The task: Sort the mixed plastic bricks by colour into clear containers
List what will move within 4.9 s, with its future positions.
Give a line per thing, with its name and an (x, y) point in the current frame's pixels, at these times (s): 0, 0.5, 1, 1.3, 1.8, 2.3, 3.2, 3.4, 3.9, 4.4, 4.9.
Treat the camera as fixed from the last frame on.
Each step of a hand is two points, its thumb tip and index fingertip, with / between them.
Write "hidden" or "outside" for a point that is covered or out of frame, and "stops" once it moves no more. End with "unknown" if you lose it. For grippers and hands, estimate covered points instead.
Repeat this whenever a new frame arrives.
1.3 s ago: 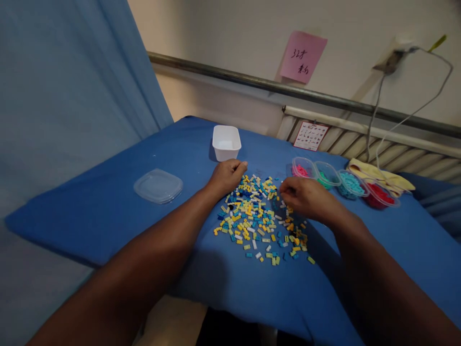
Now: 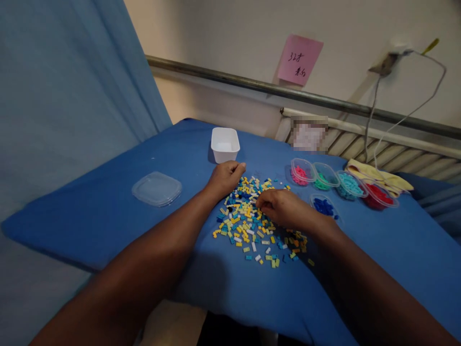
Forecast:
dark blue brick: hidden hidden hidden (262, 217) (276, 209) (325, 197) hidden hidden hidden hidden hidden
dark blue brick: hidden hidden hidden hidden hidden hidden hidden hidden (252, 204) (251, 204) (269, 201)
right hand: (266, 206)/(258, 210) (266, 211)/(262, 215) (280, 219)/(272, 223) (277, 222)/(270, 229) (284, 214)/(280, 216) (327, 195)/(329, 200) (257, 216)/(253, 216) (261, 216)/(252, 215) (259, 206)/(252, 207) (261, 205)/(254, 209) (276, 204)/(272, 205)

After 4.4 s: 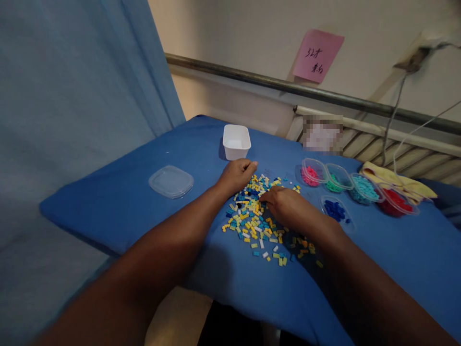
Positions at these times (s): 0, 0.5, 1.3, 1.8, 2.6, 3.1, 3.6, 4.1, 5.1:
dark blue brick: (260, 201) (279, 199) (332, 203) hidden hidden hidden hidden hidden hidden
dark blue brick: hidden hidden hidden (264, 191) (301, 204) (301, 204) (330, 198) hidden hidden
left hand: (257, 164)/(254, 175) (256, 163)/(254, 174) (257, 190)/(260, 193) (262, 193)/(266, 194) (304, 206)/(301, 203) (305, 207)/(297, 207) (273, 167)/(268, 169) (261, 183)/(261, 185) (250, 194)/(254, 196)
right hand: (270, 203)/(262, 206) (285, 203)/(281, 203) (337, 203)/(331, 199) (313, 213)/(306, 210) (305, 211)/(302, 210) (300, 211)/(295, 202) (333, 203)/(327, 201) (295, 211)/(293, 217) (342, 203)/(340, 204)

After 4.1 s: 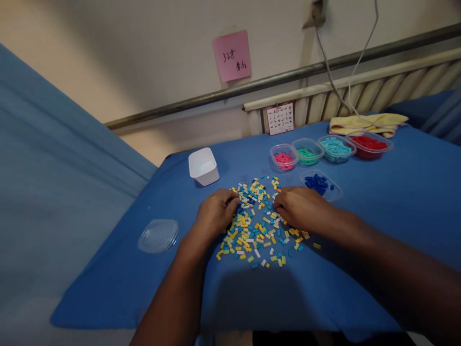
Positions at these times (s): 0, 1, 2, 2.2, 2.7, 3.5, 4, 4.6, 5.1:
dark blue brick: (251, 202) (251, 202) (251, 202) (251, 202) (251, 202) (252, 201) (254, 202) (277, 200) (320, 184)
left hand: (237, 198)/(240, 199) (233, 213)/(238, 212) (273, 201)/(273, 203) (272, 204)/(273, 204) (236, 188)/(236, 186) (250, 203)/(251, 203) (253, 205)/(255, 208) (275, 195)/(271, 205) (244, 202)/(241, 206)
right hand: (281, 207)/(282, 214) (318, 179)/(318, 179) (271, 210)/(266, 206) (275, 209)/(268, 205) (313, 179)/(306, 178) (293, 199)/(292, 203) (283, 216)/(285, 220) (278, 206)/(276, 208) (323, 183)/(329, 186)

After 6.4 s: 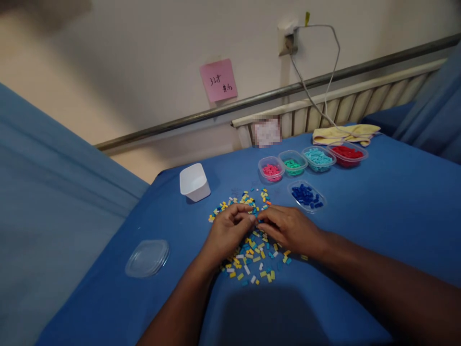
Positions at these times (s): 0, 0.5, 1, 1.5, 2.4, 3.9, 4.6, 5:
left hand: (253, 216)/(251, 211) (242, 195)/(247, 196) (272, 195)/(275, 193) (241, 187)/(241, 188) (218, 233)/(222, 235) (233, 219)/(237, 218) (268, 212)/(269, 219) (268, 210)/(271, 220)
right hand: (260, 226)/(258, 224) (271, 218)/(263, 216) (297, 183)/(291, 180) (296, 187)/(296, 190) (271, 229)/(282, 236) (266, 232)/(267, 235) (265, 222)/(260, 216) (268, 216)/(264, 215)

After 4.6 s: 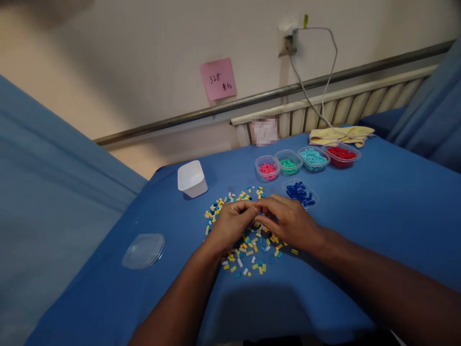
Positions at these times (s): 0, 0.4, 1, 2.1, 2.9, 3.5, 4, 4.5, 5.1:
left hand: (261, 208)/(262, 215) (261, 206)/(264, 216) (261, 206)/(259, 214) (209, 237)/(209, 240) (215, 234)/(218, 241) (296, 197)/(298, 196) (213, 191)/(215, 193) (216, 211)/(218, 211) (208, 220)/(213, 219)
right hand: (257, 218)/(254, 212) (261, 212)/(257, 211) (268, 211)/(266, 210) (274, 217)/(277, 219) (267, 229)/(274, 233) (259, 244)/(264, 246) (258, 256)/(265, 260) stops

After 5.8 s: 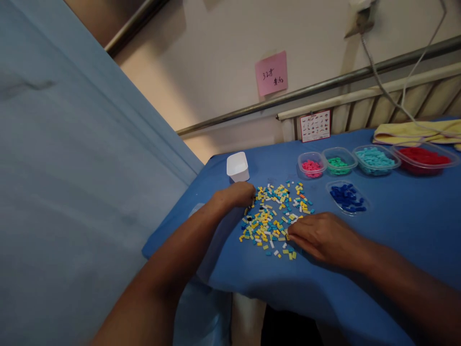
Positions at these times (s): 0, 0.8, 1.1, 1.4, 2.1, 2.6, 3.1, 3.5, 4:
dark blue brick: (254, 199) (345, 182) hidden hidden hidden hidden hidden hidden hidden
dark blue brick: hidden hidden hidden hidden (244, 225) (245, 224) (245, 220) (271, 235) (328, 183)
left hand: (248, 202)/(250, 204) (343, 185)/(341, 187) (335, 177)/(334, 178) (250, 205)/(251, 208) (244, 231)/(243, 230) (243, 233)/(248, 225) (245, 223)/(247, 225) (278, 235)/(275, 223) (267, 221)/(264, 206)
right hand: (290, 238)/(296, 242) (281, 249)/(288, 251) (284, 247)/(291, 250) (280, 307)/(290, 302) (281, 321)/(293, 318) (281, 320)/(292, 318) (278, 313)/(288, 309) (277, 250)/(269, 240) (326, 191)/(326, 185)

